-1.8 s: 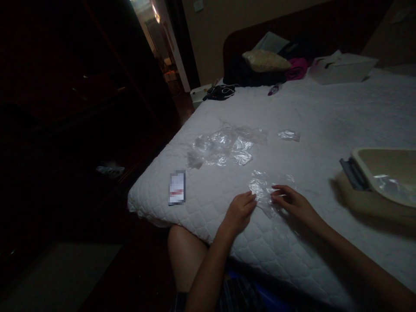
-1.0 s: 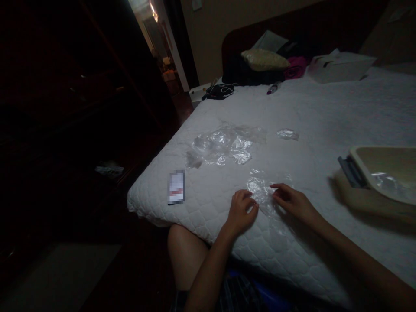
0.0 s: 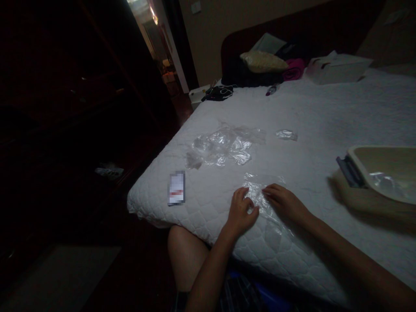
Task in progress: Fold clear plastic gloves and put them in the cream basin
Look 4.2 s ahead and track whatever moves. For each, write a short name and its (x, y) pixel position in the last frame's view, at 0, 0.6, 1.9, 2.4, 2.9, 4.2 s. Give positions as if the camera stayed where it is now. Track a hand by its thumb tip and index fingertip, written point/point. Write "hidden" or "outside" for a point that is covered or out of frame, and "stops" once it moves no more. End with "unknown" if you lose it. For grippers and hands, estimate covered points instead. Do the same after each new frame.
left hand: (257, 208)/(255, 206) (259, 208)/(261, 202) (262, 221)/(268, 215) (265, 221)/(266, 220) (264, 221)/(265, 219) (265, 225)/(271, 218)
right hand: (266, 195)/(260, 194) (273, 193)/(266, 190) (282, 242)/(272, 236) (280, 212)/(278, 204) (270, 205)/(269, 205) (303, 229)/(293, 219)

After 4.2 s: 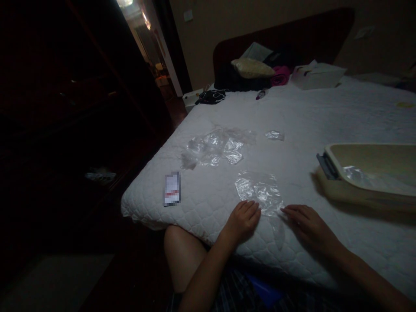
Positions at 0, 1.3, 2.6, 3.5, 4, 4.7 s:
left hand: (257, 219)/(262, 212) (263, 225)/(268, 217) stops
right hand: (290, 219)/(281, 211) (288, 233)/(278, 226) (272, 204)/(270, 199) (275, 198)/(270, 195) (296, 212)/(292, 207) (292, 216)/(285, 214)

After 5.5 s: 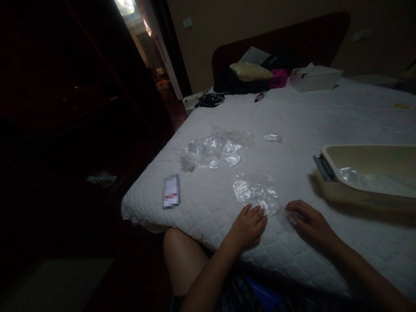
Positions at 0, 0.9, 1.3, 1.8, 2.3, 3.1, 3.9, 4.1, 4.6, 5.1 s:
left hand: (261, 230)/(268, 219) (261, 230)/(267, 219) (261, 229)/(267, 217) (261, 225)/(267, 217) (244, 215)/(249, 210) (241, 202)/(243, 195) (234, 202)/(240, 197) (231, 189)/(233, 189) (239, 187)/(239, 186) (240, 187)/(240, 185)
right hand: (290, 213)/(287, 212) (269, 199)/(267, 196) (272, 195)/(268, 190) (278, 211)/(270, 204) (283, 213)/(276, 203) (280, 210)/(274, 205) (289, 203)/(283, 195) (284, 187)/(280, 184) (275, 187)/(274, 189) (276, 189)/(275, 188)

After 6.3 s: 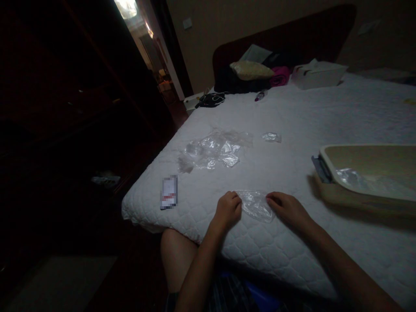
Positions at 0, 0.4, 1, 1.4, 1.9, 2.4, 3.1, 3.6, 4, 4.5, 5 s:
clear plastic glove: (255, 205) (256, 203) (259, 205) (259, 209) (259, 212) (250, 211) (252, 210) (258, 213) (251, 211) (255, 212) (272, 215)
left hand: (239, 204)/(244, 206) (229, 195)/(228, 200) (244, 202)/(237, 196) (244, 204)/(239, 201) (238, 205)/(241, 203) (240, 205)/(243, 206) (249, 228)/(251, 211) (249, 227)/(249, 212) (247, 228)/(249, 211) (244, 230)/(246, 214) (254, 219)/(262, 219)
right hand: (268, 200)/(265, 200) (281, 197)/(283, 205) (275, 203)/(277, 203) (277, 205)/(277, 199) (281, 212)/(279, 211) (258, 217)/(254, 199) (255, 235)/(252, 210) (272, 219)/(278, 196) (257, 233)/(256, 210) (274, 220)/(267, 211) (292, 213)/(290, 210)

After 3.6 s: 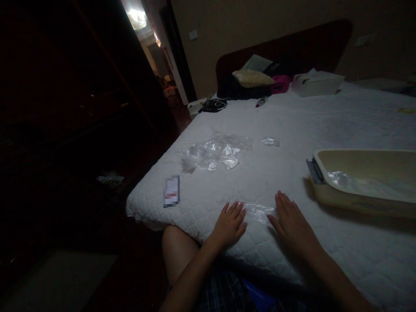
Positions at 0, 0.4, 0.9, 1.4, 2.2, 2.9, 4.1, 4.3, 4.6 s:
clear plastic glove: (255, 212) (249, 211) (253, 211) (269, 214) (254, 209) (254, 208) (258, 198) (257, 197) (255, 195)
left hand: (246, 225)/(247, 211) (244, 226)/(246, 211) (241, 228)/(244, 213) (251, 217)/(259, 217) (245, 210)/(249, 207) (245, 208)/(251, 204) (251, 199)/(248, 204) stops
right hand: (268, 217)/(274, 196) (254, 231)/(254, 209) (270, 218)/(264, 210) (287, 212)/(285, 209) (275, 215)/(270, 208) (266, 214)/(257, 207) (262, 202)/(264, 203) (265, 201)/(267, 200) (260, 210)/(254, 200)

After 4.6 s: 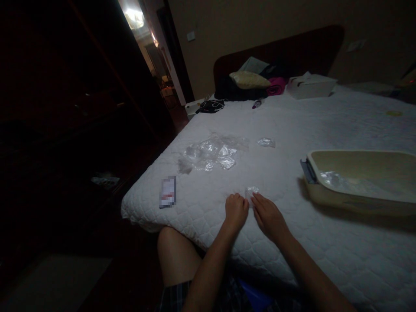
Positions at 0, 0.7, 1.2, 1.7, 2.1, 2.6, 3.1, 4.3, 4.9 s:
clear plastic glove: (251, 195) (252, 197) (255, 199) (251, 201) (254, 203) (257, 204) (257, 207) hidden hidden
left hand: (246, 200)/(245, 204) (248, 205)/(253, 198) (249, 208)/(254, 199) (246, 201)/(244, 202) (248, 203)/(245, 201) (251, 205)/(249, 202) (251, 205)/(249, 205) (248, 198)/(249, 207) (245, 196)/(249, 205)
right hand: (256, 210)/(250, 200) (258, 209)/(252, 196) (260, 207)/(255, 203) (268, 201)/(265, 200) (262, 204)/(261, 198) (265, 202)/(267, 203) (264, 203)/(262, 200) unknown

